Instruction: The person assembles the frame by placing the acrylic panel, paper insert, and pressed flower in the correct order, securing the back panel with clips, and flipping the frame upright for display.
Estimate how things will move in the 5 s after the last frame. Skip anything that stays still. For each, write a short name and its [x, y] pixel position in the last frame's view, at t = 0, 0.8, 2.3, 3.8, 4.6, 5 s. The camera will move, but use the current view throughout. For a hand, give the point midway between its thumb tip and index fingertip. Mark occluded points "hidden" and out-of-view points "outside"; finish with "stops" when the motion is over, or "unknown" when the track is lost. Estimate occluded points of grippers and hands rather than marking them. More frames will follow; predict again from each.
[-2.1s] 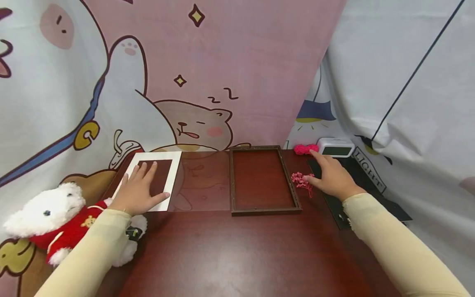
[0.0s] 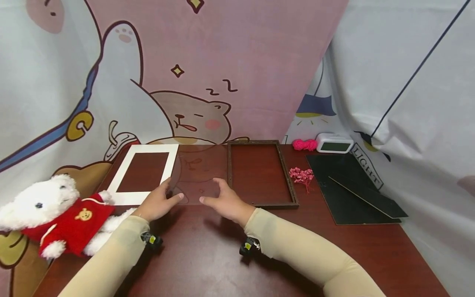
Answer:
left hand: [182, 185] [176, 184] [170, 181] [167, 184] [169, 181] [171, 177]

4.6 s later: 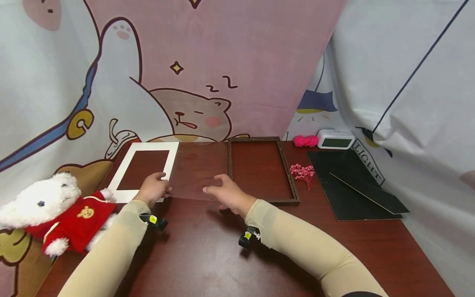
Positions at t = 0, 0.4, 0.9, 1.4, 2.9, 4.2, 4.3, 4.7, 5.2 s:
clear acrylic panel: [199, 169] [199, 169] [200, 168] [206, 169] [255, 166] [259, 170] [259, 170] [257, 170] [246, 172]
dark wooden picture frame: [260, 170] [260, 170] [260, 170] [260, 170] [260, 170] [260, 170] [260, 170] [258, 171] [246, 172]
left hand: [170, 178] [172, 174] [168, 174] [174, 175] [232, 175] [232, 173] [232, 173] [232, 176] [220, 177]
right hand: [213, 184] [219, 181] [230, 176] [238, 178] [290, 174] [294, 172] [293, 171] [291, 172] [280, 176]

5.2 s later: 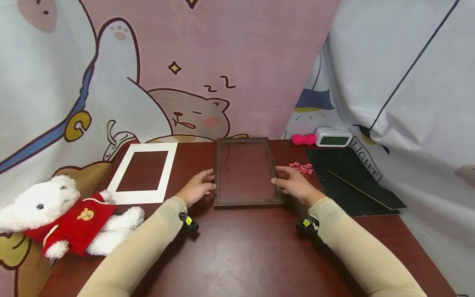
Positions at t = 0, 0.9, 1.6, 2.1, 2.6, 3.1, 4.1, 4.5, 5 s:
clear acrylic panel: [245, 172] [232, 172] stops
dark wooden picture frame: [246, 172] [232, 172] stops
left hand: [219, 177] [203, 178] [198, 177] [181, 169] [170, 176] [169, 181] [166, 180] [167, 179] [171, 174]
right hand: [279, 174] [265, 178] [266, 178] [266, 180] [266, 184] [266, 184] [267, 184] [267, 184] [267, 180]

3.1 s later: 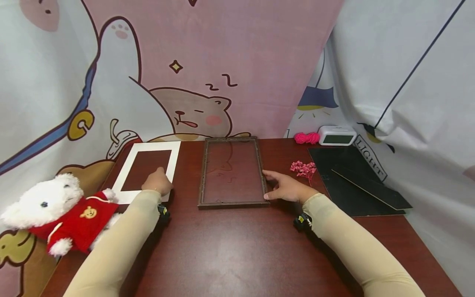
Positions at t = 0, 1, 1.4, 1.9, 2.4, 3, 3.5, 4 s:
white paper mat insert: [146, 170] [148, 170] [147, 170] [150, 168] [163, 162] [202, 161] [211, 166] [225, 164]
left hand: [171, 180] [169, 178] [169, 178] [173, 173] [190, 171] [225, 176] [241, 179] [206, 163]
right hand: [269, 184] [269, 183] [269, 183] [269, 179] [264, 169] [249, 164] [247, 163] [260, 160]

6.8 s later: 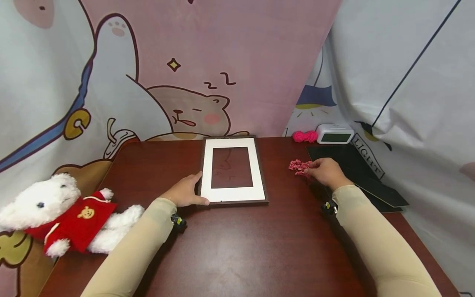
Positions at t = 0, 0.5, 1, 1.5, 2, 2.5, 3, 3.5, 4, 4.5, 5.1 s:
pink pressed flower sprig: [301, 167] [301, 168] [301, 168] [297, 168] [295, 167] [277, 159] [246, 157] [235, 159] [234, 163] stops
right hand: [314, 171] [316, 179] [316, 182] [314, 184] [314, 183] [296, 174] [268, 172] [253, 172] [253, 168] [250, 162] [247, 160]

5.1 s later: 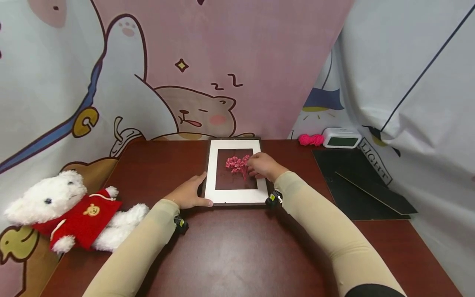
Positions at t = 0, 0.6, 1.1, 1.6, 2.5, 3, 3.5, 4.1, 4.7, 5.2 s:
black back panel with stand: [360, 183] [360, 183] [360, 183] [360, 183] [360, 183] [358, 183] [354, 186] [343, 184] [315, 176] [296, 172]
right hand: [252, 162] [249, 160] [251, 159] [286, 154] [356, 172] [367, 181] [364, 182] [349, 179] [324, 171] [304, 166]

